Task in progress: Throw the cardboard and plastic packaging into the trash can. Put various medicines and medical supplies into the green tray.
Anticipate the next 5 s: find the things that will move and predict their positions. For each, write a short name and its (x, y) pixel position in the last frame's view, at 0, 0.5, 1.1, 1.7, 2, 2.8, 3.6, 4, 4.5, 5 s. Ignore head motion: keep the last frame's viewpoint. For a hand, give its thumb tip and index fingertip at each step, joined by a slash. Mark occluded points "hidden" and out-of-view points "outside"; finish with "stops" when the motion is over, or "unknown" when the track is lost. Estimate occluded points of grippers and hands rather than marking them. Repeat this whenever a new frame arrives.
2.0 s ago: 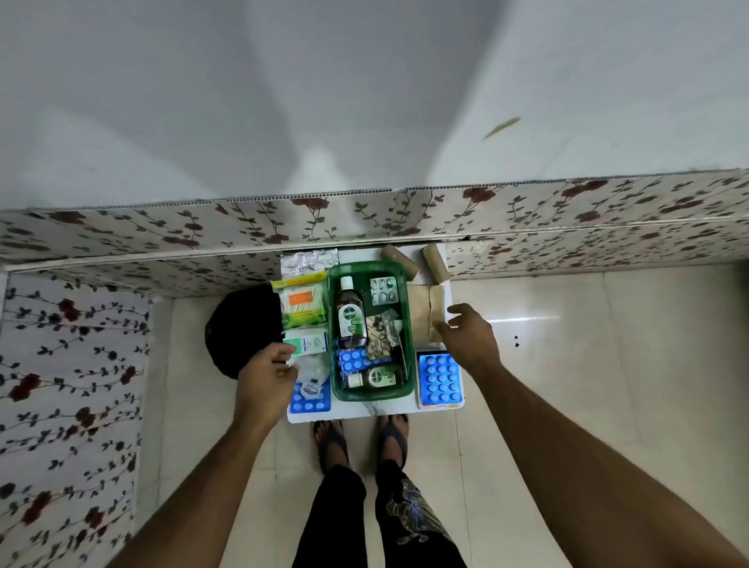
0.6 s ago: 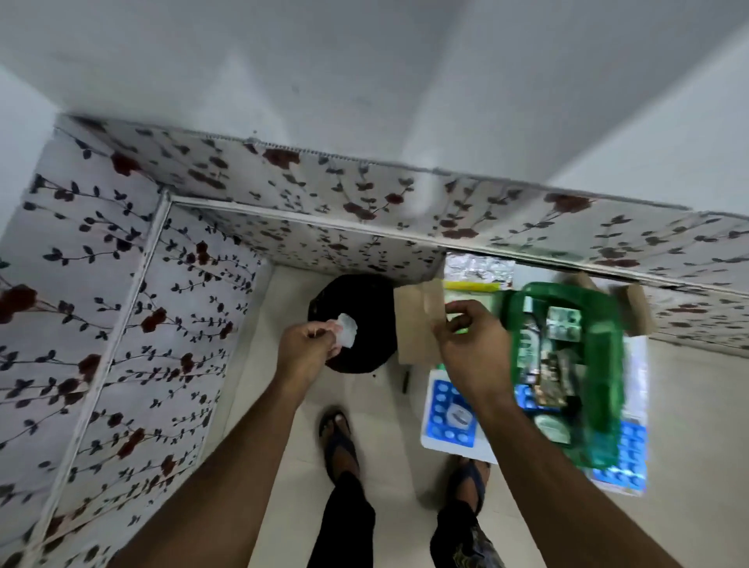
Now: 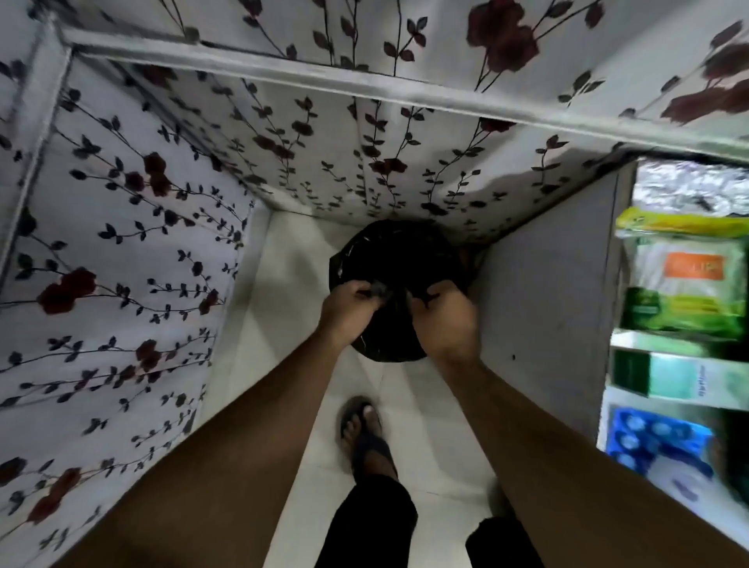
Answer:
brown cardboard piece: (584, 310) (488, 311) hidden hidden hidden hidden hidden hidden hidden hidden
small green and white medicine box: (681, 377) (681, 377) (689, 368) outside outside outside stops
small blue and white jar: (681, 478) (681, 478) (681, 478) (681, 478) (681, 478) (681, 478) (681, 478) (662, 480) outside outside
left hand: (385, 298)/(383, 288) (456, 325)/(463, 311) (731, 440)/(719, 357) outside outside outside (713, 464)/(739, 420) (680, 518)/(683, 445) outside outside
right hand: (419, 297)/(430, 293) (612, 351)/(602, 324) outside outside outside outside outside outside outside outside

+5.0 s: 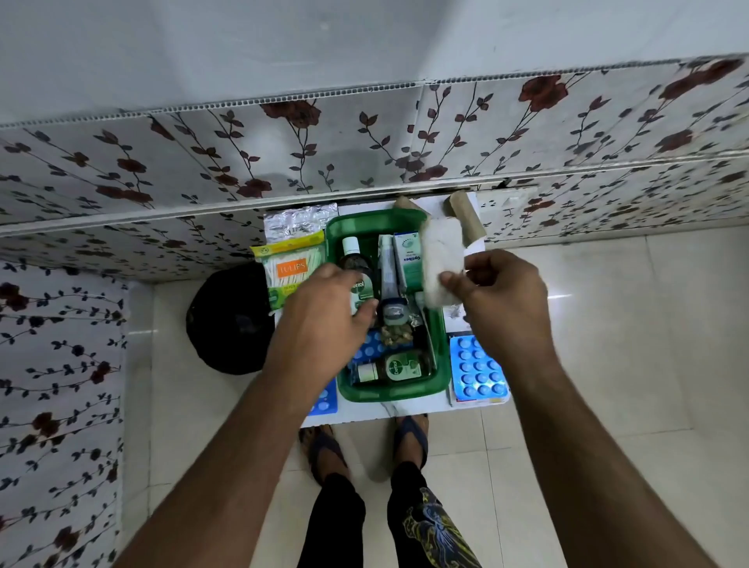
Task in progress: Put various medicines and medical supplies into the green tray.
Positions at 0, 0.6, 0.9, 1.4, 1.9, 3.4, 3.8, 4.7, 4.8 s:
white gauze roll: (442, 260) (349, 271) stops
blue pill blister pack: (325, 399) (325, 399) (325, 399) (305, 385) (290, 374) (423, 347) stops
blue pill blister pack: (476, 369) (476, 369) (476, 369) (475, 365) (479, 365) (384, 337) (370, 352) (379, 352) (379, 352)
left hand: (374, 300)/(360, 277) (281, 315)/(283, 303) (287, 354)/(284, 331) (302, 384)/(293, 360) (282, 372)/(279, 356) (291, 304)/(299, 288) (284, 326)/(292, 311) (303, 273)/(260, 262) (301, 275)/(259, 266)
right hand: (442, 269)/(462, 268) (353, 275)/(361, 268) (441, 283)/(445, 274) (479, 363)/(500, 342) (484, 364)/(503, 343) (411, 325)/(401, 311) (400, 356)/(394, 318) (458, 230)/(470, 225) (461, 230)/(470, 225)

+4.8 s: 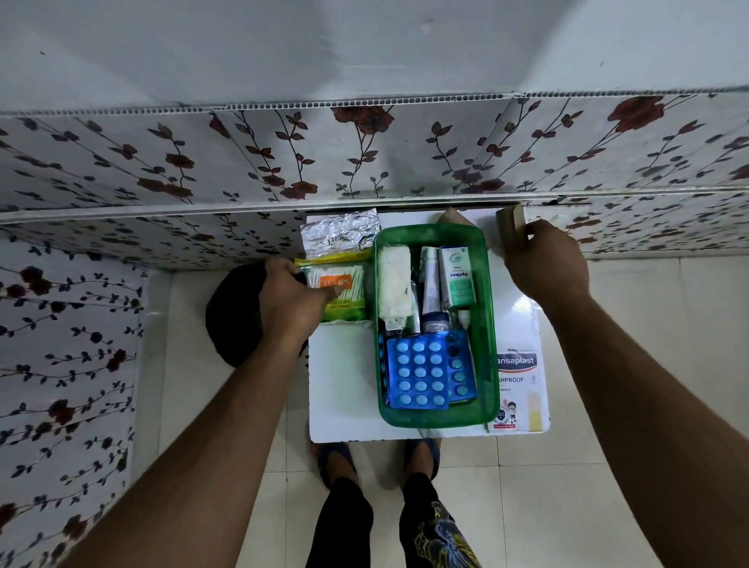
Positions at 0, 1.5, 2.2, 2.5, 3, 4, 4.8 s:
cotton swab packet: (336, 286) (428, 369) stops
brown bandage roll: (511, 227) (439, 273) (431, 274) stops
brown bandage roll: (455, 218) (455, 218) (455, 218) (456, 220) (486, 226) (478, 263) (480, 273)
silver foil pill strip: (341, 232) (341, 232) (342, 233) (342, 232) (319, 244) (402, 282) (405, 287)
left hand: (340, 284)/(298, 272) (393, 321)/(394, 301) (326, 234)/(311, 222) (339, 243)/(310, 221) (292, 252)/(287, 257) (394, 303)/(387, 252) (407, 294)/(399, 261)
right hand: (512, 248)/(521, 244) (441, 280)/(453, 304) (508, 217)/(514, 208) (475, 225)/(477, 220) (490, 221)/(493, 234) (479, 254)/(486, 282) (529, 274)/(542, 290)

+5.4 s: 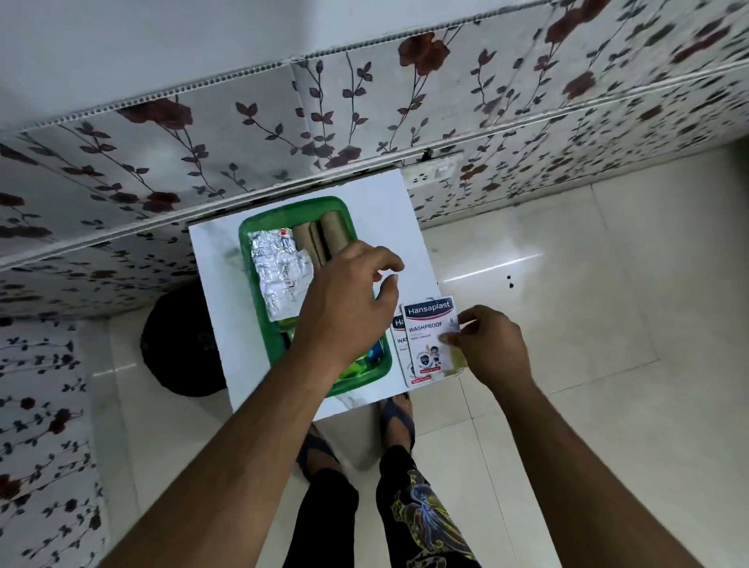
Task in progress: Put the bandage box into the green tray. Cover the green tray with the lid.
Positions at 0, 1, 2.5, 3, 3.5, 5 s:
Hansaplast bandage pack: (434, 337) (275, 265) (240, 259) (240, 259) (240, 259) hidden
Hansaplast bandage pack: (403, 351) (422, 344) (281, 337) (281, 337) (281, 337) hidden
green plastic tray: (314, 297) (314, 297) (314, 297) (332, 277) (321, 291) (312, 297)
green lid with yellow label: hidden hidden hidden (288, 311) (194, 318) (312, 296)
left hand: (392, 276)/(402, 266) (273, 270)/(254, 215) (261, 324)/(268, 314) (278, 326)/(284, 320) (197, 318)/(168, 331) (266, 281)/(259, 261)
right hand: (441, 337)/(455, 327) (420, 344)/(448, 315) (366, 305)/(380, 292) (400, 289)/(401, 307) (379, 301)/(381, 315) (352, 272)/(354, 256)

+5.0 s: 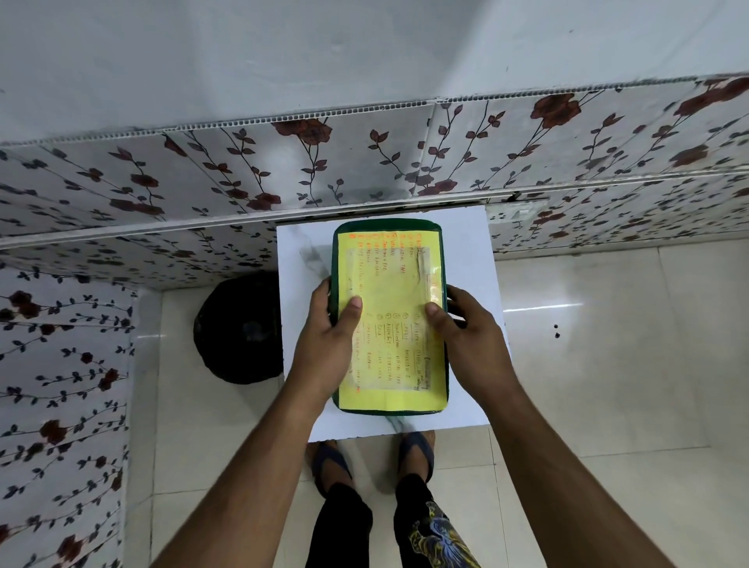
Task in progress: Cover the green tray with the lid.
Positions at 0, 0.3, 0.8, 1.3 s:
left hand: (354, 295)/(348, 274) (349, 218)/(355, 217) (344, 216)/(358, 230) (356, 315)/(339, 292)
right hand: (435, 301)/(435, 285) (441, 225)/(421, 232) (437, 215)/(417, 238) (426, 316)/(435, 293)

